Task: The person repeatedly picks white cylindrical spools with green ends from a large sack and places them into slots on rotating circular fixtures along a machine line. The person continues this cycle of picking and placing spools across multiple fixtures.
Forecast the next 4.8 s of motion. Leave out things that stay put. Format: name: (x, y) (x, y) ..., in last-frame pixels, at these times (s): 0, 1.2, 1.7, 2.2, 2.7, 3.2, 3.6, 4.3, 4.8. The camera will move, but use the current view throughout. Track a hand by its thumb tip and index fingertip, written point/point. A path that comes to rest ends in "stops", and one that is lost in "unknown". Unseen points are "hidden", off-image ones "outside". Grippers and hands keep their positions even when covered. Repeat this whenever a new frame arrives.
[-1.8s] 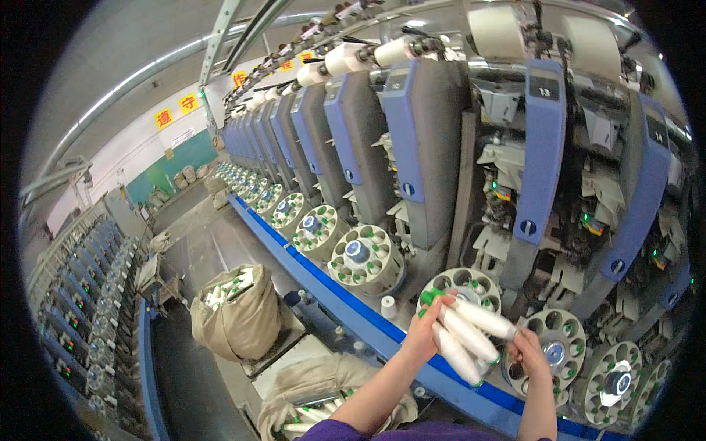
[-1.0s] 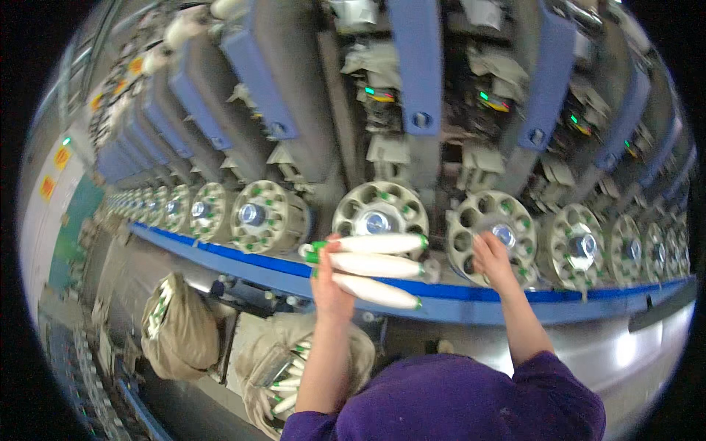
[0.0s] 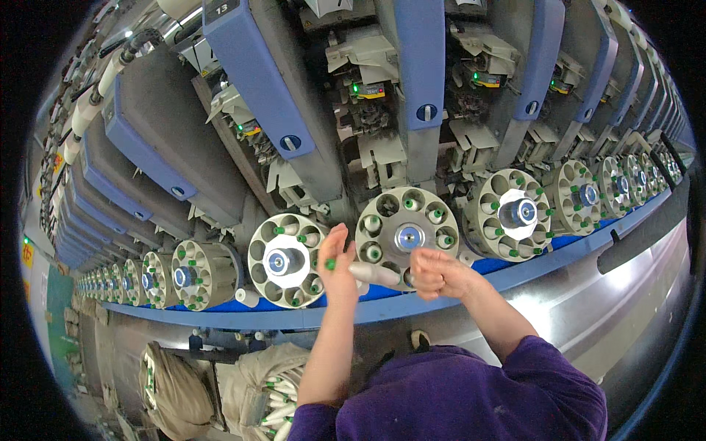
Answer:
bunch of white spools with green ends: (370, 273) (353, 280) (382, 272) (382, 272) (382, 272) hidden hidden hidden hidden
bunch of white spools with green ends: hidden hidden hidden hidden (291, 419) (312, 423) (293, 428) (266, 429) (266, 400)
open beige sack of spools: (265, 391) (265, 391) (265, 391) (265, 391) (285, 409) (279, 410) (267, 410) (242, 395) (242, 395)
full tan sack of spools: (176, 391) (176, 391) (176, 391) (176, 391) (170, 395) (167, 395) (165, 394) (154, 379) (154, 379)
flat metal cart: (218, 391) (218, 391) (218, 391) (218, 391) (214, 401) (211, 402) (202, 402) (184, 383) (184, 383)
left hand: (349, 253)/(340, 233) (305, 266)/(308, 261) (390, 251)/(401, 261) (354, 325)/(347, 318) (296, 433)/(294, 433) (315, 437)/(314, 432) (274, 435)/(281, 438) (272, 421)/(274, 418) (250, 386)/(254, 383)
right hand: (414, 252)/(412, 266) (445, 252)/(442, 261) (405, 253)/(401, 256) (443, 232)/(447, 227) (308, 385)/(301, 377) (320, 419)/(315, 408) (318, 420)/(316, 406) (346, 347)/(358, 339) (302, 392)/(316, 380)

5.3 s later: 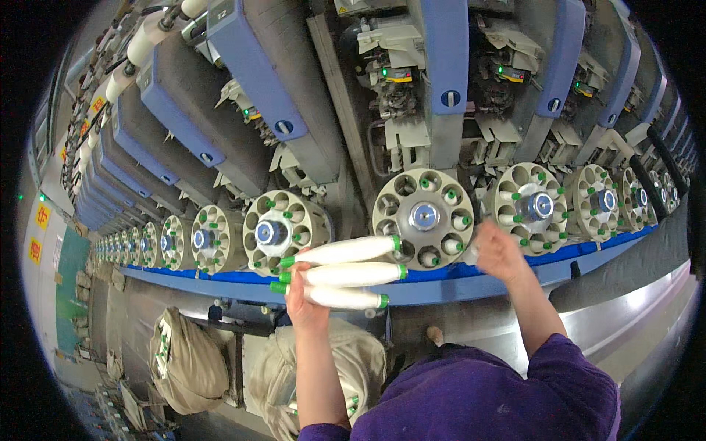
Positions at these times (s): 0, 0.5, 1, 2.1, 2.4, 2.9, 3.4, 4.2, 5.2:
bunch of white spools with green ends: (344, 273) (350, 260) (335, 261) (365, 229) (373, 234) (349, 265) (362, 271) (403, 256) (403, 256)
open beige sack of spools: (320, 380) (320, 380) (320, 380) (320, 380) (320, 380) (320, 380) (320, 380) (320, 380) (285, 382)
full tan sack of spools: (188, 362) (188, 362) (188, 362) (188, 362) (188, 362) (188, 362) (188, 362) (188, 362) (169, 358)
flat metal cart: (243, 369) (243, 369) (243, 369) (243, 369) (243, 369) (243, 369) (243, 369) (243, 369) (215, 365)
left hand: (292, 274)/(306, 268) (298, 252)/(312, 246) (281, 254)/(297, 247) (359, 225)/(356, 215) (380, 225)/(372, 208) (318, 239)/(300, 224) (310, 247)/(309, 242) (430, 229)/(437, 245) (341, 393)/(340, 392)
right hand: (484, 228)/(491, 243) (426, 238)/(422, 240) (406, 262)/(393, 242) (378, 221)/(377, 228) (399, 218)/(401, 230) (387, 274)/(395, 278) (441, 209)/(431, 219) (438, 204)/(436, 208) (311, 292)/(311, 290)

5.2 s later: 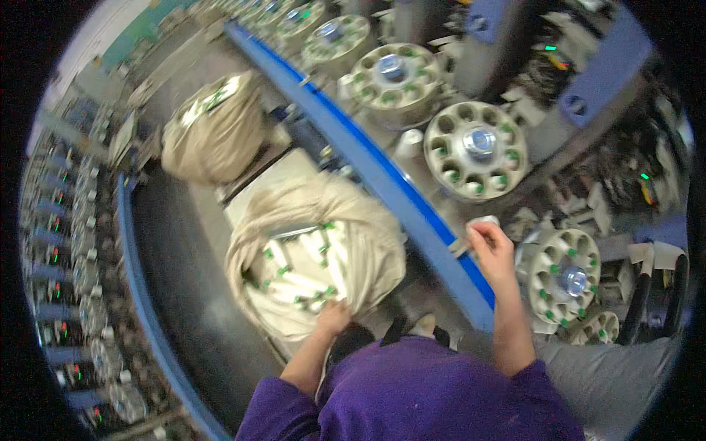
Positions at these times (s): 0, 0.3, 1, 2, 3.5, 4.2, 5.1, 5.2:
bunch of white spools with green ends: (296, 284) (296, 284) (323, 278) (333, 271) (476, 203) (490, 161) (488, 200) (488, 200)
open beige sack of spools: (314, 256) (306, 256) (307, 247) (307, 247) (307, 247) (307, 247) (297, 217) (293, 221)
full tan sack of spools: (215, 130) (205, 133) (215, 131) (215, 131) (215, 131) (215, 131) (222, 106) (219, 107)
flat metal cart: (265, 180) (252, 181) (260, 177) (260, 177) (260, 177) (260, 177) (261, 147) (259, 148)
left hand: (348, 309)/(342, 304) (305, 301)/(307, 302) (320, 269)/(310, 268) (289, 242)/(305, 239) (457, 189)/(461, 181) (490, 170)/(498, 158) (379, 240)/(377, 234) (364, 235)/(360, 228)
right hand: (473, 233)/(471, 230) (332, 268)/(335, 263) (342, 288)/(354, 277) (506, 320)/(497, 323) (518, 238)/(510, 241) (557, 229)/(546, 230) (526, 204)/(533, 198) (518, 207)/(526, 198)

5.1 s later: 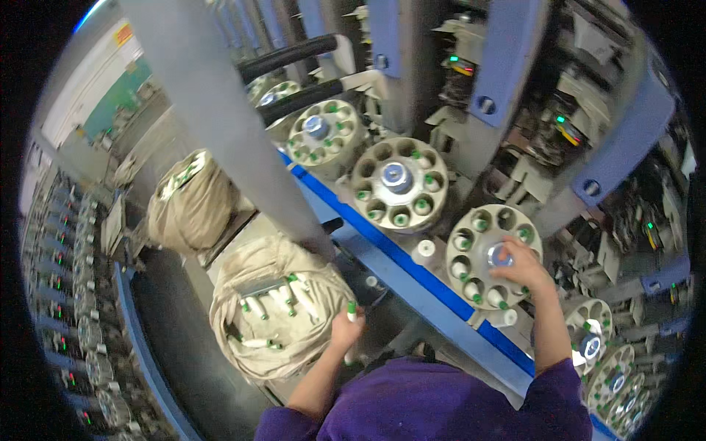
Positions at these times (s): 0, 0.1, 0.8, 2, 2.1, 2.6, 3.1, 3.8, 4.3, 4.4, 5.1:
bunch of white spools with green ends: hidden hidden (261, 354) (309, 197) (316, 192) (335, 195) (314, 190) (374, 164) (376, 184) stops
open beige sack of spools: (281, 306) (279, 309) (288, 308) (240, 233) (240, 233) (240, 233) (240, 233) (248, 218) (250, 212) (240, 239) (226, 217)
full tan sack of spools: (192, 204) (190, 204) (186, 201) (181, 161) (181, 161) (181, 161) (181, 161) (187, 154) (190, 152) (184, 162) (175, 151)
flat metal cart: (237, 240) (236, 240) (236, 244) (213, 208) (213, 208) (213, 208) (213, 208) (211, 198) (211, 193) (211, 192) (200, 181)
left hand: (364, 319)/(362, 312) (349, 315)/(345, 309) (265, 353)/(266, 361) (296, 174)/(306, 173) (303, 169)/(312, 169) (348, 173)/(351, 158) (315, 154)/(322, 150) (392, 169)/(394, 161) (270, 242)/(268, 235) (262, 279)/(257, 274) (275, 272)/(278, 267)
right hand: (507, 262)/(514, 251) (499, 265)/(508, 252) (312, 316)/(316, 301) (406, 215)/(392, 224) (412, 213)/(399, 219) (395, 202)/(381, 205) (374, 224)/(362, 228) (363, 204)/(358, 216) (412, 204)/(416, 203) (425, 197)/(430, 199) (321, 187)/(326, 181)

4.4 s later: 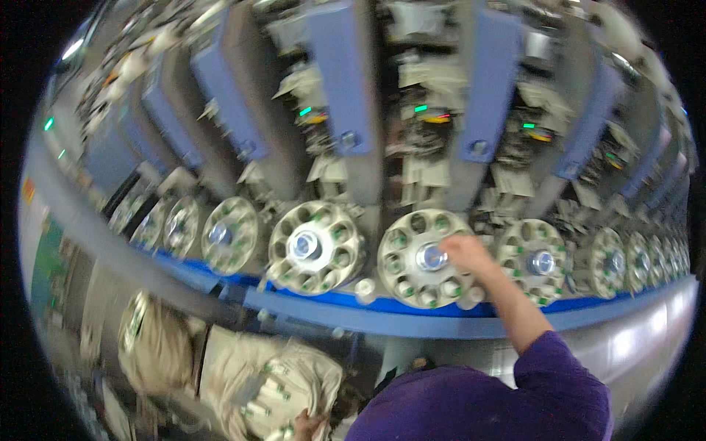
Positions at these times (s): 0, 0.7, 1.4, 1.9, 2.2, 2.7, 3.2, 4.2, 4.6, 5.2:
bunch of white spools with green ends: hidden (279, 384) (291, 383) (229, 356) (228, 327) (235, 281) (238, 267) (293, 271) stops
open beige sack of spools: (276, 391) (255, 385) (237, 374) (237, 374) (237, 374) (237, 374) (237, 374) (237, 374) (237, 374) (243, 365)
full tan sack of spools: (157, 345) (142, 339) (142, 329) (142, 329) (142, 329) (142, 329) (142, 329) (142, 329) (142, 329) (132, 324)
flat metal cart: (205, 362) (191, 360) (183, 344) stops
left hand: (319, 409)/(308, 407) (341, 399)/(334, 392) (274, 411)/(270, 406) (211, 340)/(215, 341) (198, 315)/(205, 311) (202, 267)/(204, 261) (206, 255)/(212, 253) (310, 263)/(317, 271) (277, 280)/(276, 270) (248, 402)/(249, 406)
right hand: (439, 249)/(440, 248) (344, 303)/(343, 294) (309, 382)/(314, 375) (254, 361)/(261, 355) (281, 325)/(291, 334) (283, 280)/(280, 279) (286, 269)/(288, 278) (314, 225)/(313, 235) (344, 237)/(347, 235) (242, 352)/(242, 352)

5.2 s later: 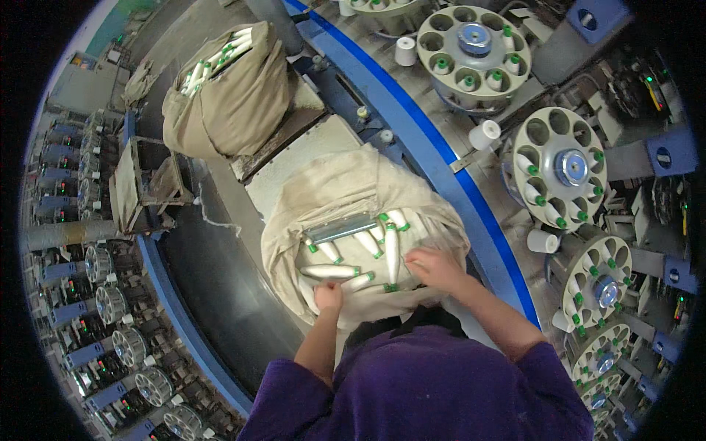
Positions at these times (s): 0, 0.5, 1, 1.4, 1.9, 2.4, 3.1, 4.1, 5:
bunch of white spools with green ends: (375, 265) (364, 265) (365, 204) (445, 116) (581, 116) (551, 101) (472, 81) stops
bunch of white spools with green ends: hidden hidden hidden hidden hidden hidden hidden (304, 205) (319, 161)
open beige sack of spools: (364, 237) (353, 227) (333, 178) (333, 178) (333, 178) (333, 178) (333, 178) (318, 171) (287, 121)
full tan sack of spools: (227, 93) (211, 86) (225, 70) (225, 70) (225, 70) (225, 70) (225, 70) (216, 59) (209, 39)
flat metal cart: (293, 154) (287, 142) (271, 108) (271, 108) (271, 108) (271, 108) (271, 108) (263, 99) (243, 70)
left hand: (335, 283)/(331, 286) (330, 273)/(315, 275) (366, 169)/(357, 160) (385, 58)/(403, 66) (552, 96)/(552, 84) (501, 35)/(502, 35) (538, 98)/(538, 107) (291, 213)/(291, 219) (299, 125)/(314, 129)
right hand: (417, 265)/(414, 261) (403, 246)/(401, 243) (397, 206)/(400, 192) (555, 173)/(539, 183) (609, 161)/(607, 176) (531, 160)/(519, 172) (638, 208)/(626, 215) (364, 138)/(369, 137) (337, 156)/(337, 162)

